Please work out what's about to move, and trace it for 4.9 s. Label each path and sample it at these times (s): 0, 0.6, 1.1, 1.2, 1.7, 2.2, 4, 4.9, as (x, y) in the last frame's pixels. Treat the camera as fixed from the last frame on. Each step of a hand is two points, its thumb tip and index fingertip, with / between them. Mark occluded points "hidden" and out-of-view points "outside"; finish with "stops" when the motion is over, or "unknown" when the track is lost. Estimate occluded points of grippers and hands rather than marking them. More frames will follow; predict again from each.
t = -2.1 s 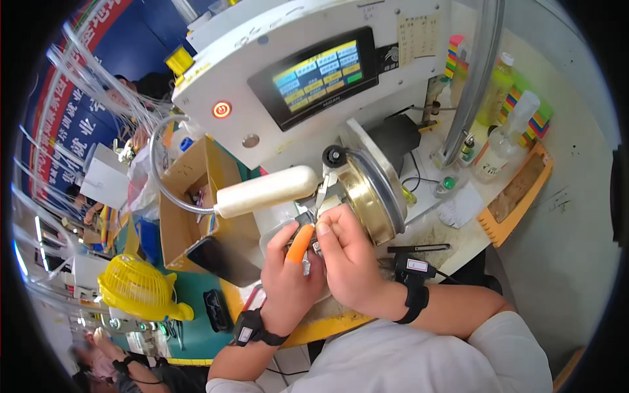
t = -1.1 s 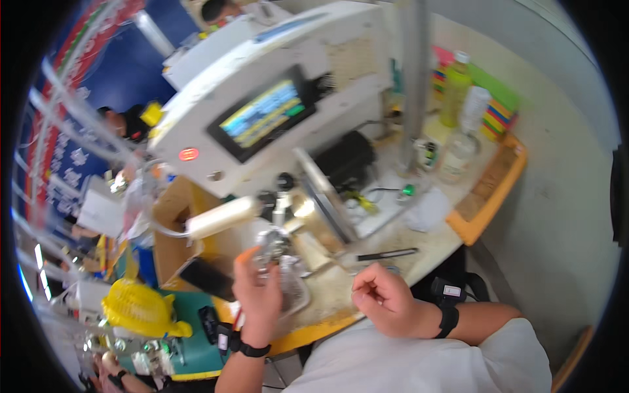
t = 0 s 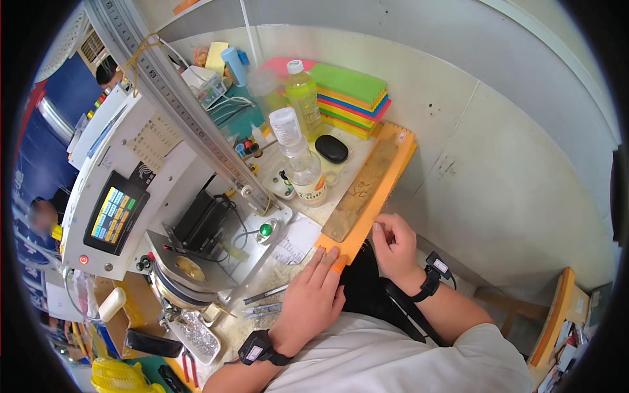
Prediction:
left hand: (339, 288)/(339, 263) (338, 287)/(341, 261) (338, 286)/(339, 266) (338, 286)/(340, 264) (338, 287)/(343, 261) (337, 285)/(340, 260) (288, 348)/(289, 335) (275, 350)/(271, 331)
right hand: (376, 225)/(376, 221) (380, 228)/(382, 223) (381, 227)/(381, 220) (381, 226)/(381, 221) (380, 225)/(383, 223) (382, 216)/(384, 214) (260, 120)/(262, 126) (256, 200)/(258, 202)

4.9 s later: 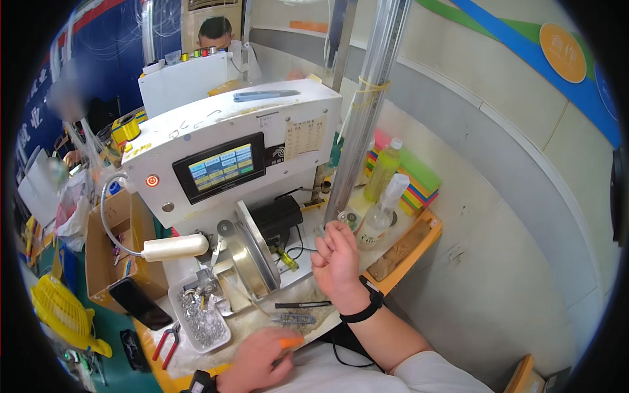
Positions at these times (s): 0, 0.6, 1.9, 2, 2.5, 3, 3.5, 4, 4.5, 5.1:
left hand: (290, 356)/(296, 337) (235, 289)/(240, 267) (183, 301)/(185, 296) (182, 301)/(183, 296) (179, 300)/(178, 294) (193, 310)/(190, 301) (214, 302)/(206, 278) (213, 305)/(215, 280) (210, 305)/(213, 281) (209, 305)/(195, 280)
right hand: (330, 225)/(332, 227) (256, 246)/(253, 247) (294, 253)/(293, 242) (296, 251)/(294, 242) (298, 239)/(298, 233) (301, 279)/(299, 268) (220, 291)/(219, 281) (218, 279)/(217, 278) (218, 282)/(219, 280) (297, 316)/(300, 312)

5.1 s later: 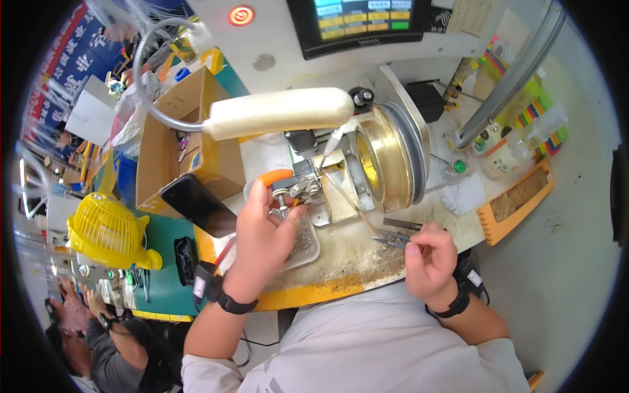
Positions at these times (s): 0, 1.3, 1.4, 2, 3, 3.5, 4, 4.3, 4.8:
thin wooden stick: (351, 204) (351, 204) (351, 204) (351, 204) (351, 204) (351, 204) (371, 218) (374, 211) (381, 222)
left hand: (298, 210)/(285, 176) (309, 198)/(308, 196) (314, 217)/(312, 216) (297, 174)/(302, 152) (306, 214)/(309, 205) (321, 247)/(328, 245) (317, 238)/(323, 235) stops
right hand: (409, 243)/(417, 240) (325, 258)/(319, 247) (331, 233)/(323, 224) (329, 191)/(326, 194) (336, 219)/(330, 224) (356, 260)/(362, 238) (410, 252)/(406, 244) (424, 268)/(422, 261) (425, 270)/(420, 272)

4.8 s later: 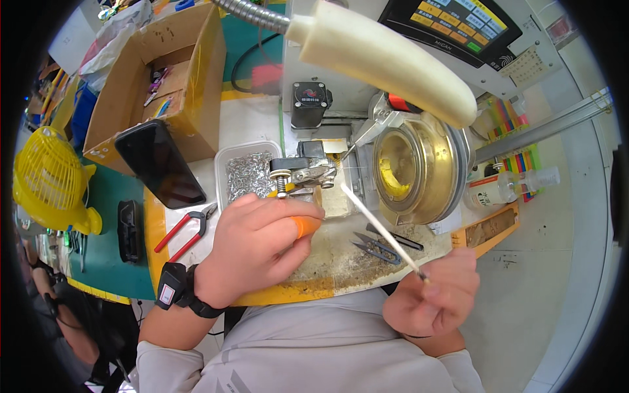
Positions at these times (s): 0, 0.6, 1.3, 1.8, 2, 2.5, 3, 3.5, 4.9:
thin wooden stick: (382, 231) (339, 191) (339, 191) (339, 191) (339, 191) (339, 191) (339, 191) (339, 191) (381, 225)
left hand: (297, 235)/(307, 232) (297, 246)/(306, 243) (298, 276)/(307, 274) (288, 200)/(309, 168) (284, 202)/(309, 166) (282, 196)/(307, 167) (280, 196)/(259, 146) (286, 203)/(282, 164) (307, 239)/(313, 234)
right hand: (419, 287)/(421, 290) (319, 271)/(337, 226) (340, 172)/(334, 175) (334, 170)/(333, 177) (335, 168)/(332, 174) (334, 165)/(327, 173) (332, 175)/(326, 181) (332, 244)/(329, 242) (395, 277)/(398, 264)

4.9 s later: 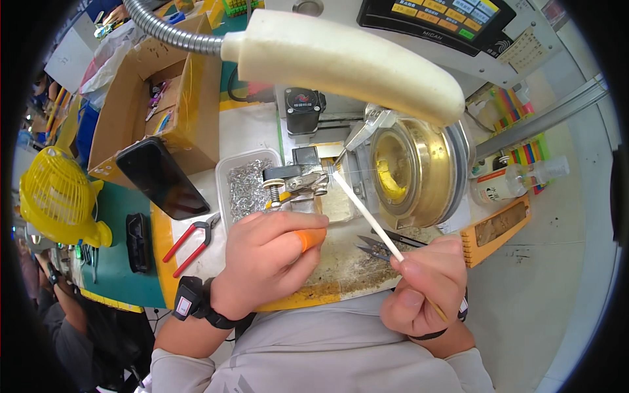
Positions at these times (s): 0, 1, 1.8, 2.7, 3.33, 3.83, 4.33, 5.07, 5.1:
thin wooden stick: (378, 230) (350, 223) stops
blue-gray thread snips: (376, 250) (376, 250) (376, 250) (376, 250) (387, 250) (393, 255) (399, 260) (403, 256) (403, 256)
left hand: (310, 244)/(315, 240) (311, 246)/(314, 244) (308, 241)/(309, 242) (245, 174)/(247, 176) (279, 240)/(276, 240) (304, 249)/(292, 252) stops
right hand: (399, 282)/(399, 269) (446, 225)/(462, 197) (441, 226)/(456, 197) (440, 226)/(448, 204) (378, 253)/(387, 240) (383, 254)/(391, 250) (381, 262)/(393, 251) (389, 252)/(392, 246) (389, 252)/(392, 246)

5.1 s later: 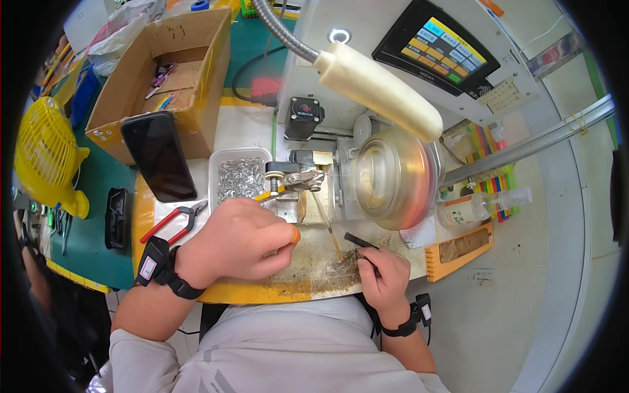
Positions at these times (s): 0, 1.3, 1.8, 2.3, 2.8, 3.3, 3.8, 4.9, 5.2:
blue-gray thread snips: (371, 265) (373, 266) (373, 265) (370, 263) (366, 261) (368, 261) (370, 260) (390, 261) (375, 268)
left hand: (284, 243)/(278, 244) (284, 244)/(279, 244) (282, 244)/(281, 245) (269, 218)/(285, 209) (281, 195)/(290, 188) (312, 168)/(315, 168) (315, 176)/(318, 176) (324, 178)/(322, 178) (324, 176)/(321, 175)
right hand: (359, 260)/(363, 254) (361, 260)/(365, 254) (360, 259)/(365, 254) (360, 261)/(365, 256) (355, 262)/(362, 256) (356, 262)/(364, 256) (360, 259)/(365, 253) (387, 259)/(388, 252) (355, 265)/(368, 246)

